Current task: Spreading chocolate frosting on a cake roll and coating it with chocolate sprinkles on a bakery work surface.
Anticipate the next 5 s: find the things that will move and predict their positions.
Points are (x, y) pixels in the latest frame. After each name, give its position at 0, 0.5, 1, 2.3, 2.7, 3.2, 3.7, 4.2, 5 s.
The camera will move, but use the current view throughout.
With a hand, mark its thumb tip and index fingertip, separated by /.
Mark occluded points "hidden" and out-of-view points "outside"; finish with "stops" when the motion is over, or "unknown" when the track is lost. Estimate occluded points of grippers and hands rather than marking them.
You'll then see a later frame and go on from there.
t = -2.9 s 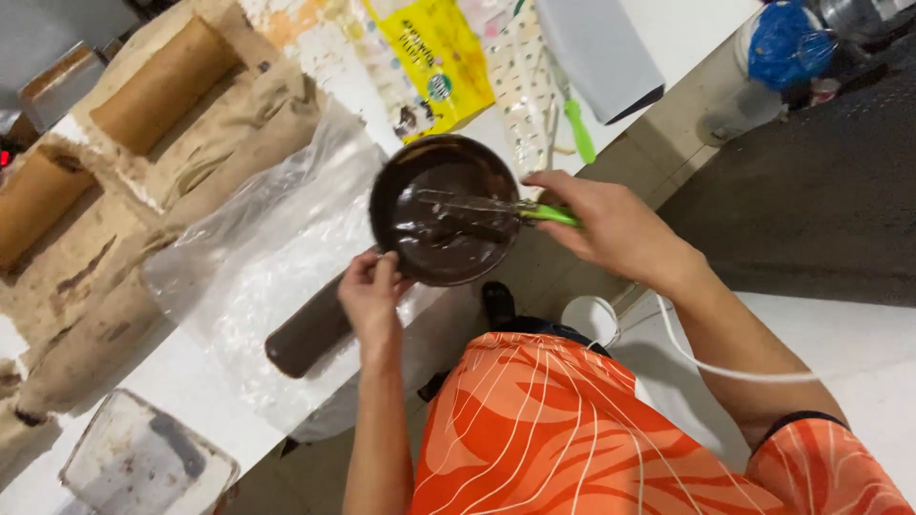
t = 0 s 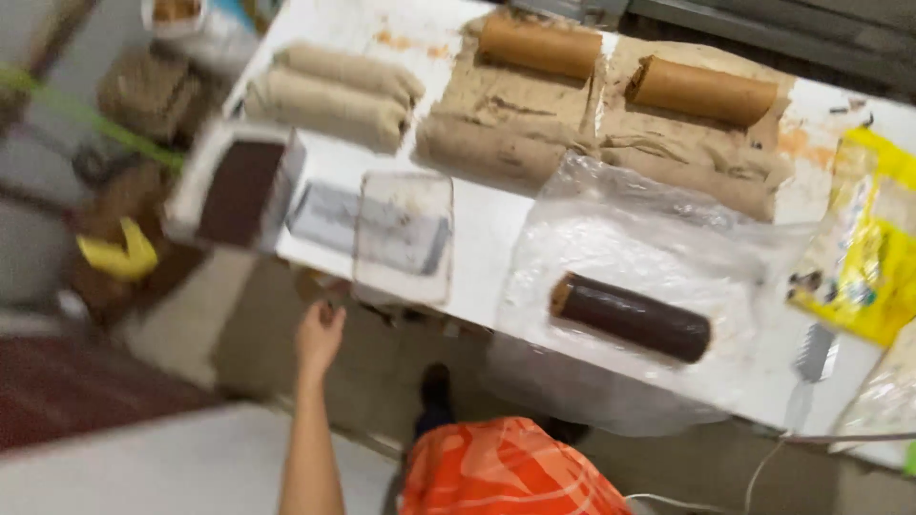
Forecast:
plastic tub of chocolate sprinkles: (236, 187) (236, 187) (236, 187) (236, 187) (208, 205) (299, 177) (608, 223) (658, 211) (630, 207)
left hand: (342, 311)/(323, 308) (324, 288)/(340, 292) (300, 274)/(317, 292) (246, 307)/(257, 306) (161, 256)/(143, 256) (209, 197)/(196, 160) (534, 193)/(533, 167) (585, 184)/(590, 165) (544, 201)/(542, 207)
right hand: (873, 345)/(895, 321) (602, 377)/(626, 348) (629, 454)/(645, 450) (742, 481)/(753, 480) (651, 382)/(676, 375) (546, 265)/(545, 244) (699, 253)/(687, 239) (756, 236)/(749, 215) (715, 229)/(720, 207)

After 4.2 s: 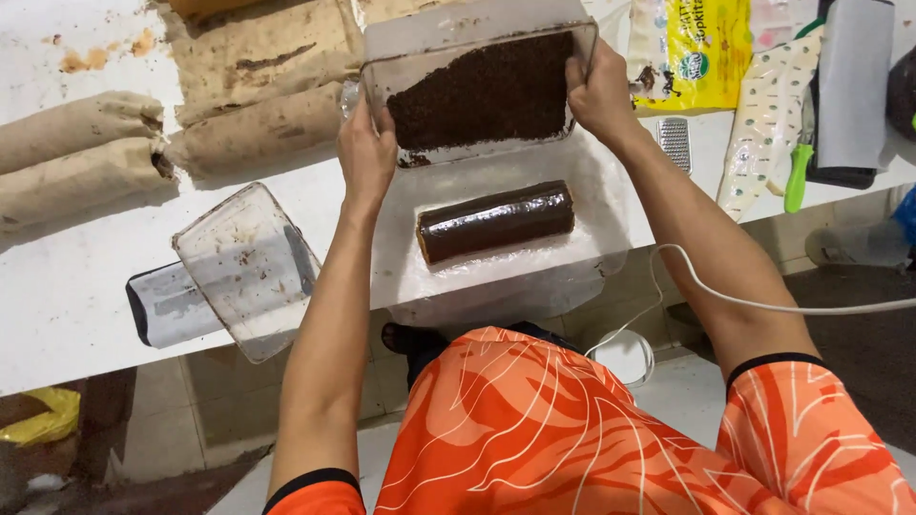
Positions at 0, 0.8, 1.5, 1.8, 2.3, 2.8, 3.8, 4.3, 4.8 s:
plastic tub of chocolate sprinkles: (479, 83) (442, 101) (466, 96) (470, 77) (478, 89) (448, 65) (52, 339) (42, 336) (42, 336)
left hand: (383, 104)/(376, 78) (350, 149)/(356, 154) (367, 139)/(340, 107) (365, 137)/(341, 102) (370, 113)/(343, 78) (308, 109)/(305, 85) (51, 405)/(72, 410) unknown
right hand: (576, 59)/(558, 40) (532, 77)/(524, 50) (563, 75)/(555, 45) (569, 72)/(574, 38) (563, 45)/(558, 41) (518, 30)/(514, 44) (266, 311)/(275, 298) (313, 298)/(314, 295) (305, 290)/(306, 287)

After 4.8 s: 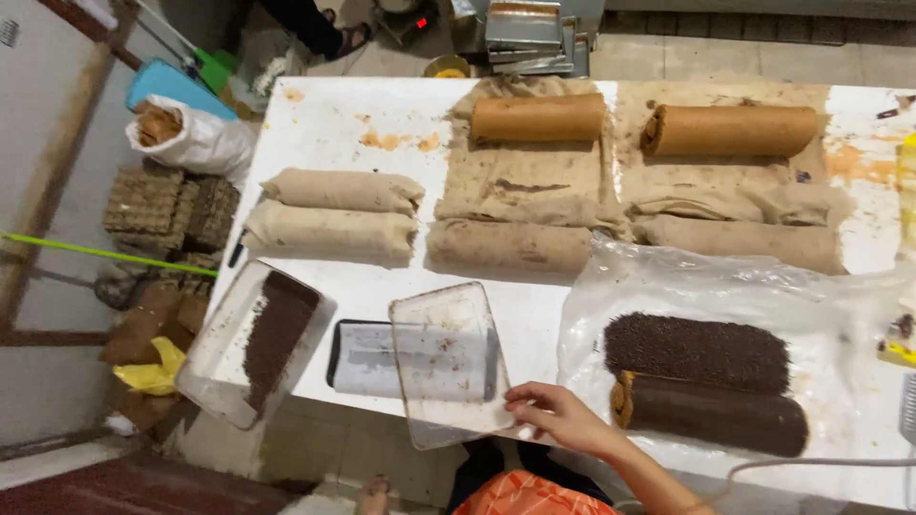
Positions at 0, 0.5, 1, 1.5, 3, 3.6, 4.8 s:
chocolate-coated cake roll: (710, 415) (710, 415) (710, 415) (710, 415) (713, 330) (694, 312) (691, 341)
left hand: (384, 481)/(386, 483) (410, 476)/(408, 476) (443, 500)/(442, 488) (608, 399)/(601, 387) (706, 360)/(694, 313) (690, 309)/(676, 285) (685, 365)/(670, 319)
right hand: (513, 410)/(504, 401) (518, 459)/(508, 443) outside/(642, 480) (863, 458)/(829, 438) (731, 359)/(733, 318) (723, 308)/(713, 297) (722, 367)/(721, 325)

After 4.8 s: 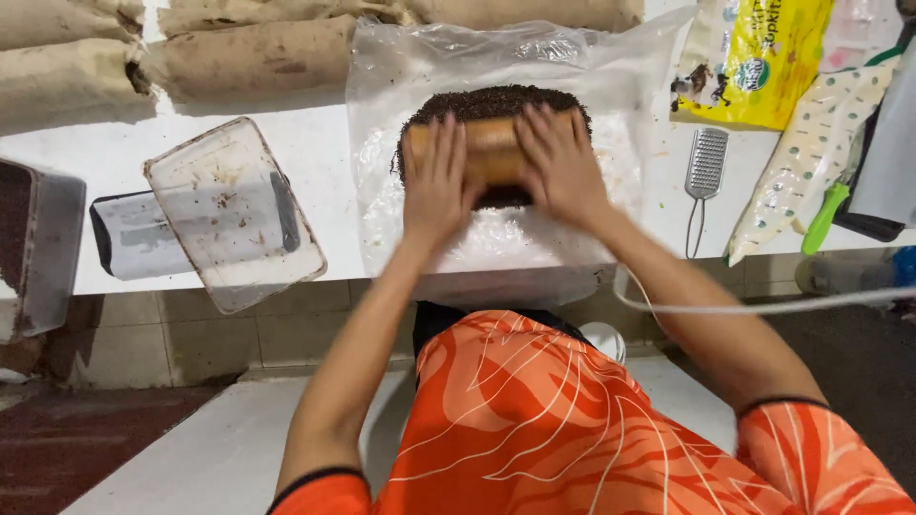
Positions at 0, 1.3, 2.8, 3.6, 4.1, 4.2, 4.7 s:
chocolate-coated cake roll: (494, 149) (501, 218) (504, 243) (516, 231) (493, 233) (503, 234) (507, 244)
clear plastic lid: (235, 215) (235, 215) (235, 215) (235, 215) (214, 214) (221, 215) (462, 37)
left hand: (479, 174)/(464, 127) (475, 300)/(466, 261) (414, 216)/(418, 216) (390, 210)/(369, 200) (216, 290)/(214, 297) (215, 303)/(212, 299) (417, 147)/(415, 132)
right hand: (516, 168)/(514, 121) (531, 304)/(524, 269) (578, 197)/(578, 204) (622, 188)/(593, 203) (608, 191)/(572, 207) (607, 189)/(590, 223) (616, 202)/(588, 219)

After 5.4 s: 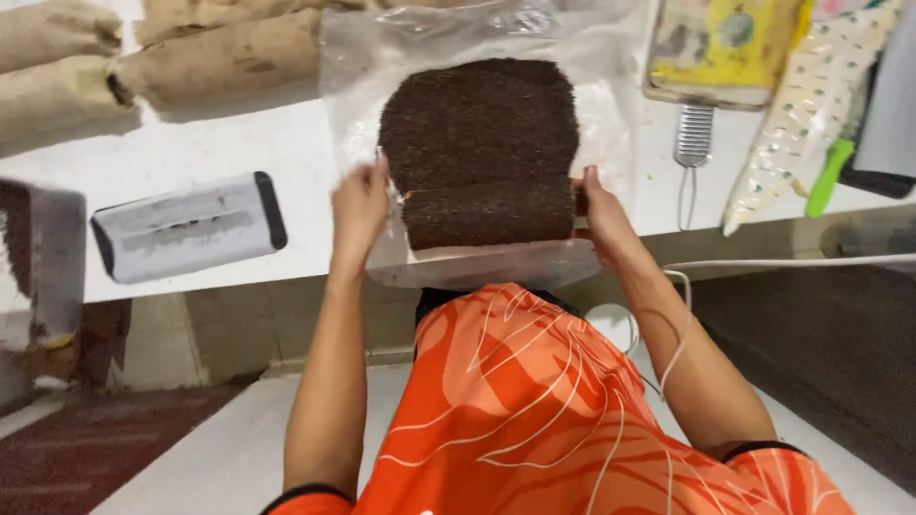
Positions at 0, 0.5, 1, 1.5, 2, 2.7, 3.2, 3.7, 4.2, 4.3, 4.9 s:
chocolate-coated cake roll: (490, 213) (496, 225) (489, 221) (422, 224) (179, 230) (173, 229) (136, 227) (206, 221) (217, 237) (225, 248) (225, 275)
black tray with paper liner: (189, 227) (189, 227) (189, 227) (189, 227) (189, 227) (189, 227) (189, 227) (200, 223) (214, 238) (221, 248) (227, 279)
left hand: (386, 158)/(389, 182) (404, 201)/(416, 195) (392, 188)/(399, 197) (277, 204)/(345, 204) outside/(93, 217) (30, 216)/(103, 214) outside/(58, 215) (115, 265)/(115, 256) (152, 291)/(149, 293) (178, 309)/(160, 311) (161, 340)/(161, 302)
right hand: (588, 163)/(561, 184) (578, 189)/(554, 183) (561, 176)/(548, 177) (488, 159)/(490, 163) (233, 173)/(246, 180) (201, 179)/(245, 189) (175, 177)/(239, 178) (292, 209)/(304, 206) (288, 219)/(297, 215) (288, 222)/(297, 215) (301, 246)/(311, 238)

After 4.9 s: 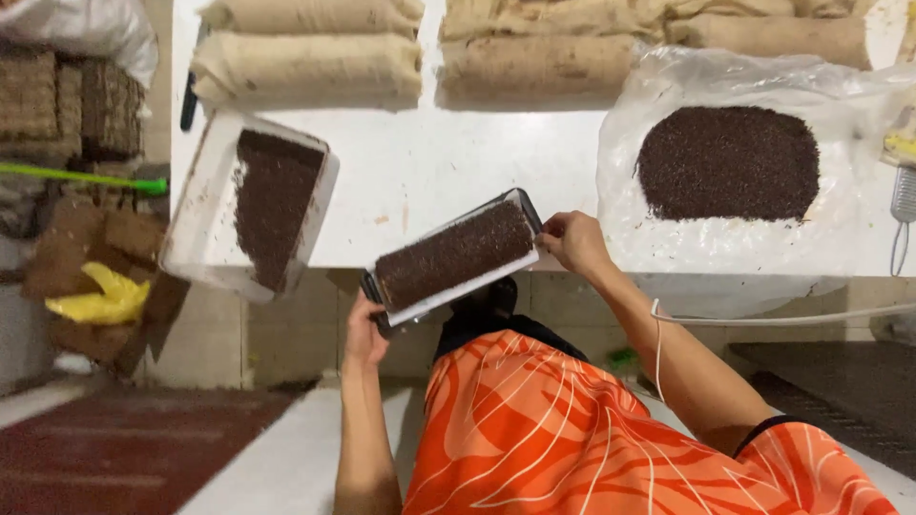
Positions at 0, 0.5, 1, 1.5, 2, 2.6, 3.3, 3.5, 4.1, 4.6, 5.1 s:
chocolate-coated cake roll: (454, 256) (463, 271) (473, 274) (351, 32) outside outside stops
black tray with paper liner: (454, 260) (465, 273) (473, 275) (345, 36) outside outside stops
stained beige wrapping cloth: (534, 70) (534, 70) (534, 70) (534, 70) (534, 70) (534, 70) (548, 62) (559, 59) (564, 13) (567, 98) (534, 167)
left hand: (384, 312)/(381, 275) (386, 312)/(385, 276) (390, 310)/(385, 271) (230, 58)/(221, 29) outside outside (527, 17)/(515, 23) (550, 60)/(541, 33) (554, 109)/(548, 62) (503, 126)/(505, 100) (457, 233)/(466, 214)
right hand: (538, 238)/(543, 232) (555, 272)/(562, 269) (567, 280)/(559, 253) (462, 58)/(464, 21) outside outside (594, 40)/(596, 28) (573, 64)/(579, 42) outside (633, 130)/(610, 96) (555, 247)/(537, 240)

